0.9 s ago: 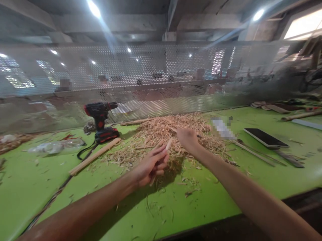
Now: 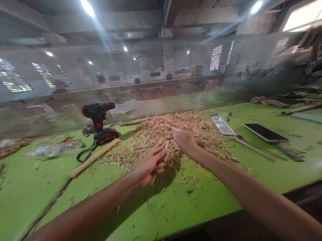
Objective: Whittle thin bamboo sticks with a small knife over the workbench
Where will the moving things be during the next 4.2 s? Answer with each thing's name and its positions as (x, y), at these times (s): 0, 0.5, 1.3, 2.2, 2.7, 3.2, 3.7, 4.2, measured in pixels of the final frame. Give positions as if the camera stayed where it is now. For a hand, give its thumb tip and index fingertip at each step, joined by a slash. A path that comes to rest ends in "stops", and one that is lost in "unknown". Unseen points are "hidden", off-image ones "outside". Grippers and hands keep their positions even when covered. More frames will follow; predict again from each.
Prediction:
thin bamboo stick: (160, 161) (166, 165) (160, 159) (160, 158) (163, 163) (160, 158) (160, 155) (172, 165)
small knife: (170, 138) (171, 138) (172, 137) (171, 138) (178, 128) (173, 136) (172, 136) hidden
left hand: (171, 149)/(170, 149) (173, 154)/(175, 150) (168, 146)/(170, 140) (169, 147)/(169, 148) (170, 149)/(174, 151) (169, 147)/(169, 151) (166, 147)/(166, 150) (177, 156)/(178, 160)

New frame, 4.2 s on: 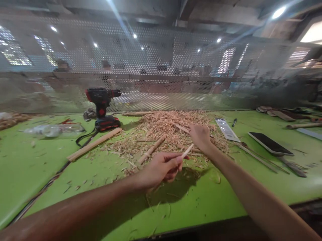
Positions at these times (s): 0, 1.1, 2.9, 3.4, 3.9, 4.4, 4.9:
thin bamboo stick: (177, 163) (162, 159) (163, 155) (163, 160) (162, 162) (163, 160) (162, 158)
left hand: (183, 155)/(183, 159) (174, 146)/(173, 141) (173, 147)/(175, 142) (171, 146)/(172, 145) (170, 146)/(171, 143) (174, 151)/(176, 148) (169, 146)/(169, 142)
right hand: (192, 129)/(189, 131) (179, 134)/(177, 135) (184, 134)/(182, 132) (178, 135)/(178, 138) (176, 137)/(175, 140) (183, 133)/(180, 134) (177, 135)/(176, 137)

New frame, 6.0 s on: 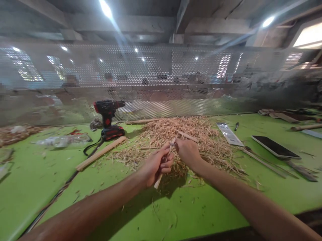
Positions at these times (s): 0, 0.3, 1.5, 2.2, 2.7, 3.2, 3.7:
thin bamboo stick: (165, 164) (172, 174) (165, 164) stops
small knife: (174, 143) (174, 143) (176, 144) (177, 142) (176, 143) (176, 142) (180, 134)
left hand: (172, 149)/(170, 151) (180, 157)/(183, 154) (173, 153)/(177, 147) (172, 151)/(177, 142) (171, 149)/(173, 145) (173, 149)/(175, 146) (172, 149)/(176, 140)
right hand: (179, 143)/(177, 146) (190, 137)/(187, 138) (182, 141)/(180, 143) (182, 141)/(180, 144) (179, 143)/(177, 146) (181, 139)/(179, 141) (186, 135)/(184, 139)

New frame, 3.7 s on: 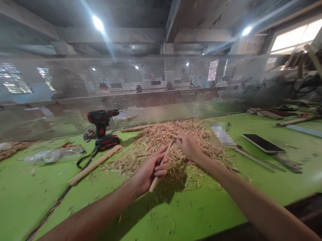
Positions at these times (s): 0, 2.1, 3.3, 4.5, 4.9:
small knife: (175, 138) (178, 138) hidden (169, 148) (170, 145)
left hand: (166, 153)/(170, 144) (172, 157)/(169, 151) (172, 159)/(172, 151) (169, 157)/(168, 148) (170, 157)/(170, 149)
right hand: (179, 139)/(178, 142) (186, 140)/(184, 140) (191, 137)/(189, 138) (175, 145)/(173, 149) (178, 142)/(176, 144)

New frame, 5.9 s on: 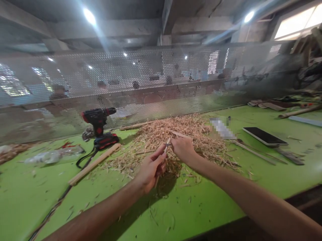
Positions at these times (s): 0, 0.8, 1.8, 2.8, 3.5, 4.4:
thin bamboo stick: (162, 163) (167, 164) (178, 168) hidden (164, 164) (164, 164)
left hand: (171, 153)/(169, 146) (175, 158)/(173, 148) (183, 165)/(183, 154) unknown
right hand: (174, 142)/(173, 145) (188, 133)/(186, 134) (190, 131)/(188, 132) (190, 131)/(188, 133) (177, 140)/(175, 141) (175, 140)/(176, 142)

